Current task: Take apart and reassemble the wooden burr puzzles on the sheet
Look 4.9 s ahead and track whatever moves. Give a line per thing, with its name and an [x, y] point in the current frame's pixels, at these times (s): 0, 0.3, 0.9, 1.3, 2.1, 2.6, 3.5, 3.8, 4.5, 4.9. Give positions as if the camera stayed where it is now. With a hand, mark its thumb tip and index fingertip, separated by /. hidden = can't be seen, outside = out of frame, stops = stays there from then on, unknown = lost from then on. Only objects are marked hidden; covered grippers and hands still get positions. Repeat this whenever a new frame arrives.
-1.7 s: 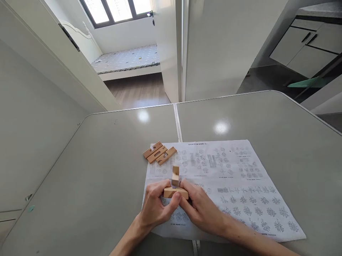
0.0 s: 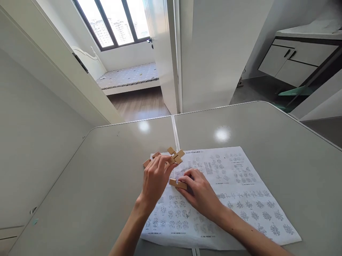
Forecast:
light wooden bar marked G: [174, 154] [175, 168] [176, 176] [177, 174] [182, 192] [185, 197] [182, 183] [179, 183] [176, 178] [177, 178]
light wooden bar marked Z: [178, 156] [181, 173] [182, 178] [184, 176] [188, 192] [180, 208] [179, 186] [175, 188] [183, 181] [183, 181]
left hand: [174, 163]/[171, 162] [176, 181]/[173, 178] [178, 186]/[178, 198] [181, 182]/[176, 200] [182, 196]/[183, 212] [173, 205]/[177, 230] [173, 190]/[184, 206] [182, 195]/[181, 212] [180, 188]/[178, 201] [179, 191]/[175, 204]
right hand: [180, 188]/[178, 184] [184, 179]/[183, 177] [184, 183]/[185, 190] [186, 181]/[190, 193] [189, 212]/[176, 187] [186, 205]/[189, 210] [187, 188]/[192, 199] [184, 187]/[190, 201] [179, 182]/[194, 193] [181, 183]/[192, 195]

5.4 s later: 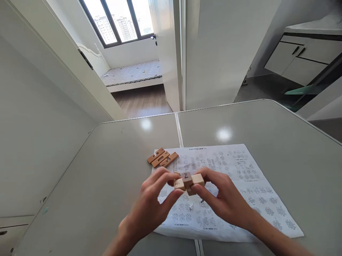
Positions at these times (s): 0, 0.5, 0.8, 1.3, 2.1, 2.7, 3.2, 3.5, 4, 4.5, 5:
light wooden bar marked G: [182, 183] [186, 197] [186, 212] [186, 217] [192, 229] [187, 223] [189, 220] [183, 188] [187, 166] [187, 167] [183, 172]
light wooden bar marked Z: [191, 181] [201, 203] [201, 220] [201, 224] [210, 240] [201, 229] [202, 225] [179, 205] [191, 202] [188, 210] [175, 193]
left hand: [180, 189]/[180, 184] [186, 207]/[184, 216] [180, 211]/[184, 218] [174, 213]/[187, 217] [197, 248]/[175, 250] [193, 236]/outside [187, 233]/[172, 250] [188, 199]/[179, 227] [188, 206]/[184, 223] [187, 212]/[177, 235] [175, 195]/[168, 211]
right hand: [192, 185]/[194, 190] [208, 217]/[205, 231] [203, 241]/[211, 244] [201, 240]/[216, 246] outside outside [197, 243]/outside [192, 195]/[198, 206] [192, 170]/[195, 176] [194, 170]/[196, 174] [190, 175]/[191, 178]

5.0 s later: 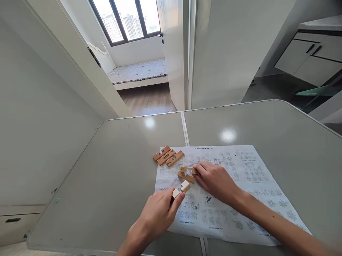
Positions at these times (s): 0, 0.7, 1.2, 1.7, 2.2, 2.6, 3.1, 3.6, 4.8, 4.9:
light wooden notched bar: [186, 177] [186, 177] [190, 176] [180, 175] [168, 174] stops
light wooden bar marked G: [189, 170] [187, 172] [191, 172] [179, 171] [168, 167] stops
light wooden bar marked Z: [181, 190] [180, 186] [186, 184] [180, 183] [170, 179] stops
left hand: [181, 192]/[174, 207] [180, 189]/[174, 187] [188, 189]/[187, 167] [184, 186]/[180, 168] [146, 143]/[146, 144] [153, 148]/[153, 152] [152, 148]/[153, 152] [153, 150]/[153, 153] [168, 159]/[162, 152] [169, 160]/[163, 152]
right hand: [196, 173]/[197, 177] [193, 175]/[191, 174] [196, 174]/[191, 171] [200, 170]/[193, 163] [200, 164]/[198, 166] [201, 161]/[212, 173] [202, 160]/[209, 173] [199, 162]/[201, 166] stops

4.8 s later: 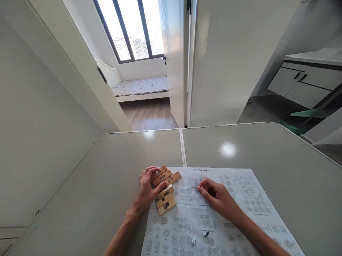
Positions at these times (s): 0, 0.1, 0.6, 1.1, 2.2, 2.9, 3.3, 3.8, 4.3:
brown wooden slat with oval slot: [162, 177] [163, 177] [162, 175] [161, 174] [156, 171] [153, 174] stops
brown notched wooden slat: [172, 178] [172, 178] [172, 178] [170, 177] [163, 173] stops
left hand: [166, 181]/[161, 172] [167, 183]/[161, 173] [165, 180]/[160, 171] [167, 183]/[158, 168] [159, 178]/[154, 168] [157, 175]/[157, 170] [158, 175]/[156, 168] [158, 175]/[157, 168] [158, 176]/[159, 169]

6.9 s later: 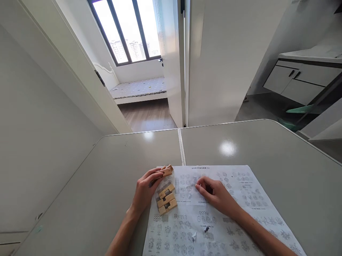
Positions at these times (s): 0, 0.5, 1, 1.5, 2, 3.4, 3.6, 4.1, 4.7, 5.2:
brown notched wooden slat: [167, 168] [167, 174] [213, 225] [194, 197] [198, 181] [189, 178] [189, 178] [192, 176] [198, 174] [198, 174]
brown wooden slat with oval slot: hidden [163, 184] [197, 241] [183, 211] [190, 192] [197, 189] [197, 189] [195, 188] [198, 192] [186, 187]
brown notched wooden slat: [165, 172] [172, 175] [213, 232] [194, 201] [198, 182] [202, 177] [202, 177] [204, 171] [205, 171] [211, 163]
left hand: [164, 179]/[165, 175] [163, 179]/[164, 173] [199, 227]/[201, 220] [185, 201]/[186, 195] [193, 185]/[192, 180] [193, 183]/[195, 180] [193, 183]/[195, 180] [191, 184]/[193, 178] [195, 191]/[199, 183] [186, 178]/[190, 174]
right hand: [196, 186]/[198, 192] [197, 186]/[198, 191] [197, 183]/[199, 189] [197, 183]/[199, 189] [201, 179]/[196, 179] [213, 167]/[211, 171] [212, 167]/[209, 172] [212, 169]/[210, 171] stops

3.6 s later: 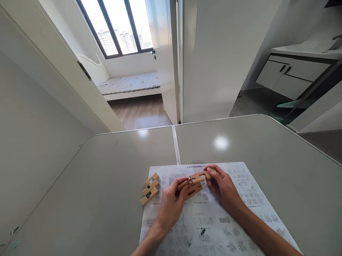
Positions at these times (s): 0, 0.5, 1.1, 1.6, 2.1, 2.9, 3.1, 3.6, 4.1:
brown notched wooden slat: [184, 185] [187, 182] [194, 182] stops
brown wooden slat with oval slot: [192, 191] [191, 190] [193, 195] [181, 190] [180, 183] [183, 181] [184, 180] [177, 177] [183, 180]
brown notched wooden slat: [197, 178] [200, 172] [200, 171] [206, 163] [201, 166] [191, 186] [193, 186] [190, 181] [189, 185]
left hand: [188, 186]/[190, 181] [186, 186]/[188, 179] [191, 194]/[194, 185] [181, 181]/[185, 175] [178, 181]/[184, 179] unknown
right hand: [208, 167]/[205, 172] [208, 169]/[205, 171] [209, 168]/[206, 170] [209, 167]/[205, 169] [207, 170]/[200, 171] [195, 188]/[192, 190] [194, 190]/[192, 189] [196, 186]/[192, 192] [193, 191]/[192, 201]

